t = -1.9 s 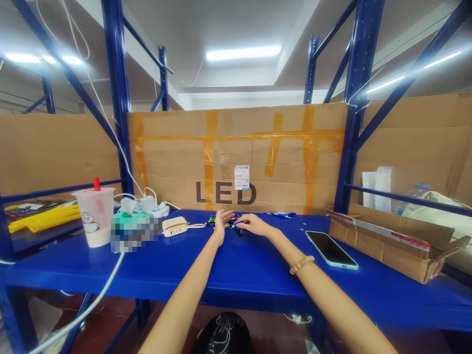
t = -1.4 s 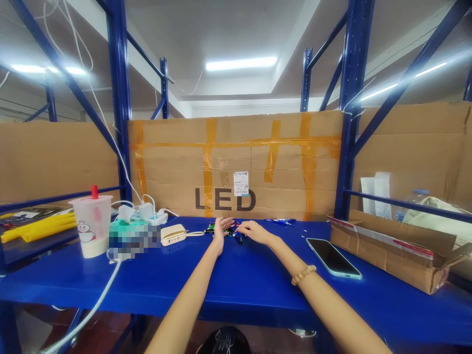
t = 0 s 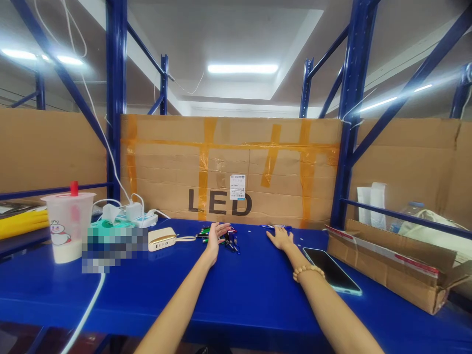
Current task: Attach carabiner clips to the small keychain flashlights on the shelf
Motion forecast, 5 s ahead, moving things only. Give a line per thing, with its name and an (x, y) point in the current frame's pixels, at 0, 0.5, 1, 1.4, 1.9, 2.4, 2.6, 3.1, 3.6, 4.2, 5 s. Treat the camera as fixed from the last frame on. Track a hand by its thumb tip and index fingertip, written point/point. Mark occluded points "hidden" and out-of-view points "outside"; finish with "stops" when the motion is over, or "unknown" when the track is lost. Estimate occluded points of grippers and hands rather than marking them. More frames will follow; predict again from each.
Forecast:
blue keychain flashlight: (271, 227) (271, 227) (272, 232) (266, 234) (249, 230) (237, 232) (231, 238) (231, 239) (232, 241) (230, 246) (233, 245)
left hand: (217, 222)/(232, 224) (218, 221)/(233, 223) (226, 228)/(230, 233) (233, 244)/(233, 247) (230, 240)/(234, 244) (229, 232)/(233, 237) (229, 230)/(232, 236) (224, 228)/(226, 237) (211, 224)/(218, 233) stops
right hand: (268, 232)/(274, 226) (272, 233)/(274, 226) (269, 237)/(268, 236) (270, 239)/(267, 234) (254, 216)/(253, 214) (234, 229)/(232, 225) (228, 244)/(224, 232) (229, 240)/(225, 237) (230, 238)/(229, 242) (226, 242)/(233, 251) (223, 248)/(232, 252)

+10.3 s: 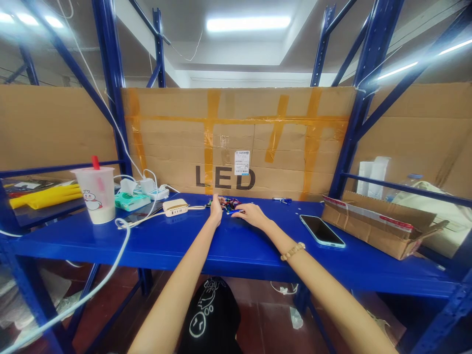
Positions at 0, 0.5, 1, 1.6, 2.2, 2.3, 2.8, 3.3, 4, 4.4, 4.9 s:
blue keychain flashlight: (286, 201) (286, 201) (286, 201) (286, 201) (276, 201) (274, 201) (263, 200) (242, 204) (238, 204) (236, 203) (231, 202)
left hand: (216, 193)/(225, 201) (216, 192)/(224, 200) (217, 192)/(224, 201) (221, 196)/(227, 205) (223, 199)/(230, 206) (223, 198)/(230, 206) (224, 199)/(228, 204) (238, 195)/(243, 205) (238, 203)/(237, 201) (238, 202)/(237, 202) (217, 195)/(226, 199)
right hand: (231, 214)/(234, 215) (233, 218)/(232, 216) (238, 209)/(238, 206) (271, 206)/(275, 205) (270, 202)/(281, 198) (271, 202)/(280, 199) (262, 196)/(260, 198) (243, 191)/(241, 192) (237, 201)/(235, 208) stops

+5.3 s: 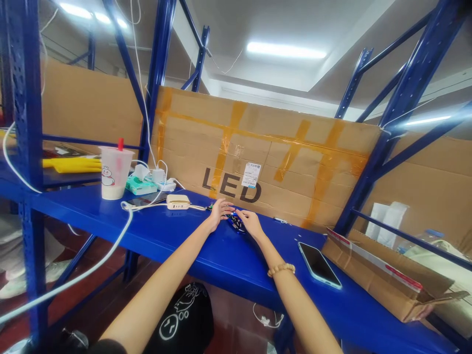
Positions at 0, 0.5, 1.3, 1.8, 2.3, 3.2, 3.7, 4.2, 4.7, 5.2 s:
right hand: (236, 209)/(235, 218) (235, 210)/(235, 219) (230, 216)/(230, 219) stops

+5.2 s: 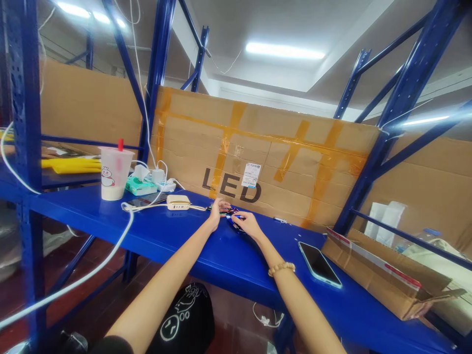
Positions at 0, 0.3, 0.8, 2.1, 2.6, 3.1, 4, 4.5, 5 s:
silver keychain flashlight: (279, 218) (279, 218) (279, 218) (279, 218) (279, 218) (279, 218) (277, 216) (277, 215) (251, 221)
left hand: (221, 197)/(230, 205) (222, 198)/(230, 204) (222, 197)/(230, 205) (219, 198)/(227, 206) (229, 207)/(230, 214) (256, 248)/(252, 244) (241, 241)/(235, 238) (233, 231)/(231, 233) (231, 216)/(227, 224)
right hand: (231, 217)/(230, 218) (232, 215)/(230, 217) (233, 214)/(230, 217) (236, 211)/(230, 218) (233, 226)/(227, 224) (265, 218)/(265, 215) (277, 215)/(275, 217) (272, 221)/(271, 223) (254, 225)/(250, 223)

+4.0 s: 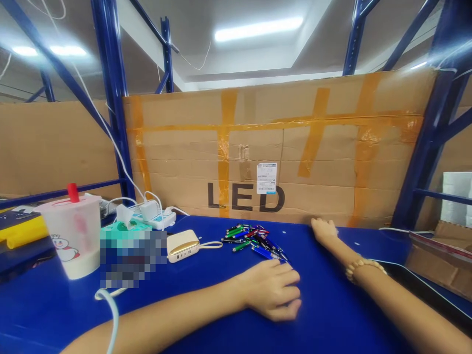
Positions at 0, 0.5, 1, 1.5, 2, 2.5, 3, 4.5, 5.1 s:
silver keychain flashlight: (323, 229) (321, 228) (294, 251) (277, 273) (282, 269) (286, 272) (285, 269) stops
left hand: (297, 305)/(284, 297) (280, 293)/(278, 295) (265, 259)/(263, 273) (271, 258)/(271, 290) (272, 259)/(264, 272) (277, 266)/(272, 277) (275, 261)/(268, 277) (251, 245)/(261, 234) (255, 250)/(266, 242)
right hand: (317, 225)/(312, 226) (315, 237)/(314, 238) (297, 254)/(289, 251) (284, 278)/(268, 268) (276, 275)/(269, 271) (276, 273)/(280, 284) (279, 267)/(266, 271) (280, 264)/(269, 268) (278, 270)/(270, 271)

